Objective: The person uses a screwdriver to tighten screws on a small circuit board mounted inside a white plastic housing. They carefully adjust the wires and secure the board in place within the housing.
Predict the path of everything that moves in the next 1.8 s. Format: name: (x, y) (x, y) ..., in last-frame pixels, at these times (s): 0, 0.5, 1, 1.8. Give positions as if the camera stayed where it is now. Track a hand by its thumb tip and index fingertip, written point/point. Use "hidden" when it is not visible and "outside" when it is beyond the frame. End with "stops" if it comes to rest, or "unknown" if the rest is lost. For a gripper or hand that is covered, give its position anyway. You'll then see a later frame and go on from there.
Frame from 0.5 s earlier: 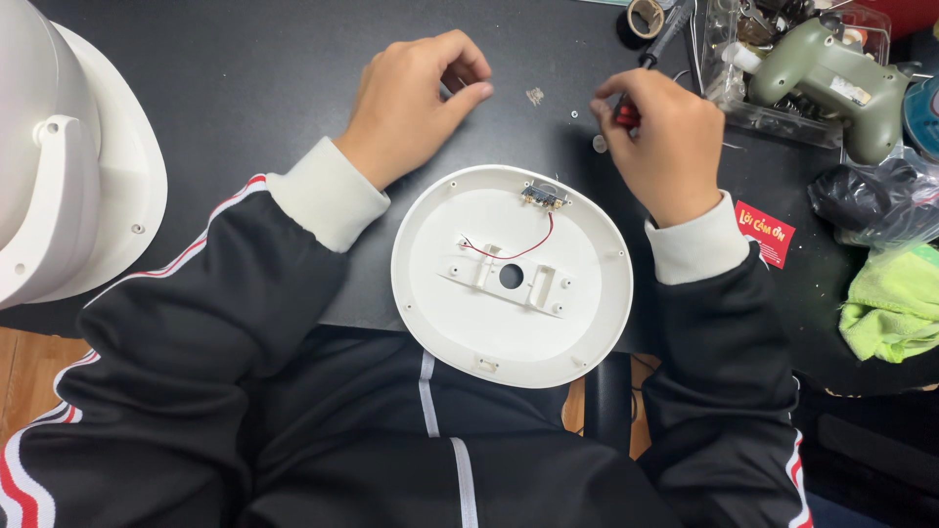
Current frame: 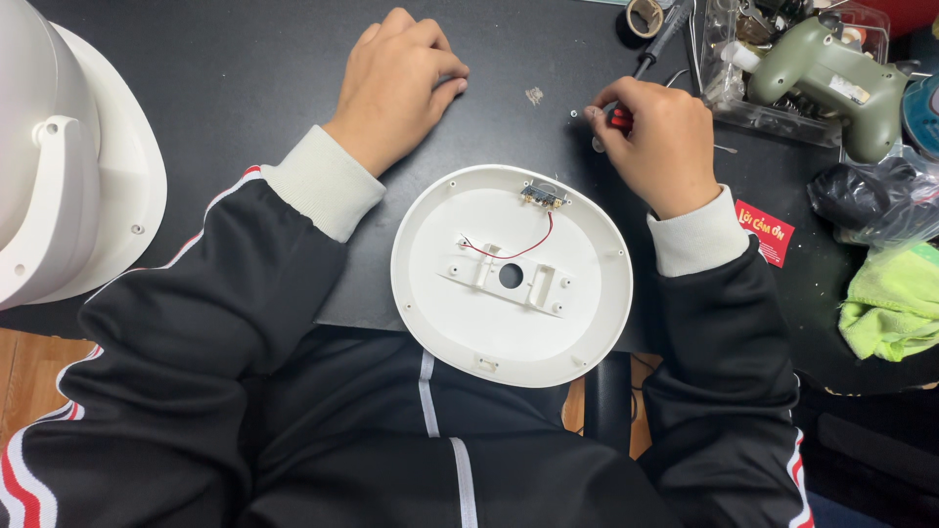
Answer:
red-handled screwdriver: (621, 120) (586, 179) stops
small circuit board with red wire: (544, 195) (540, 195) (533, 193) (559, 177)
left hand: (463, 81)/(464, 76) (514, 137)/(516, 141) (513, 168)/(516, 178) (505, 170)/(512, 173)
right hand: (596, 115)/(604, 114) (544, 181)/(558, 178) (543, 187)/(556, 186) (572, 172)/(570, 169)

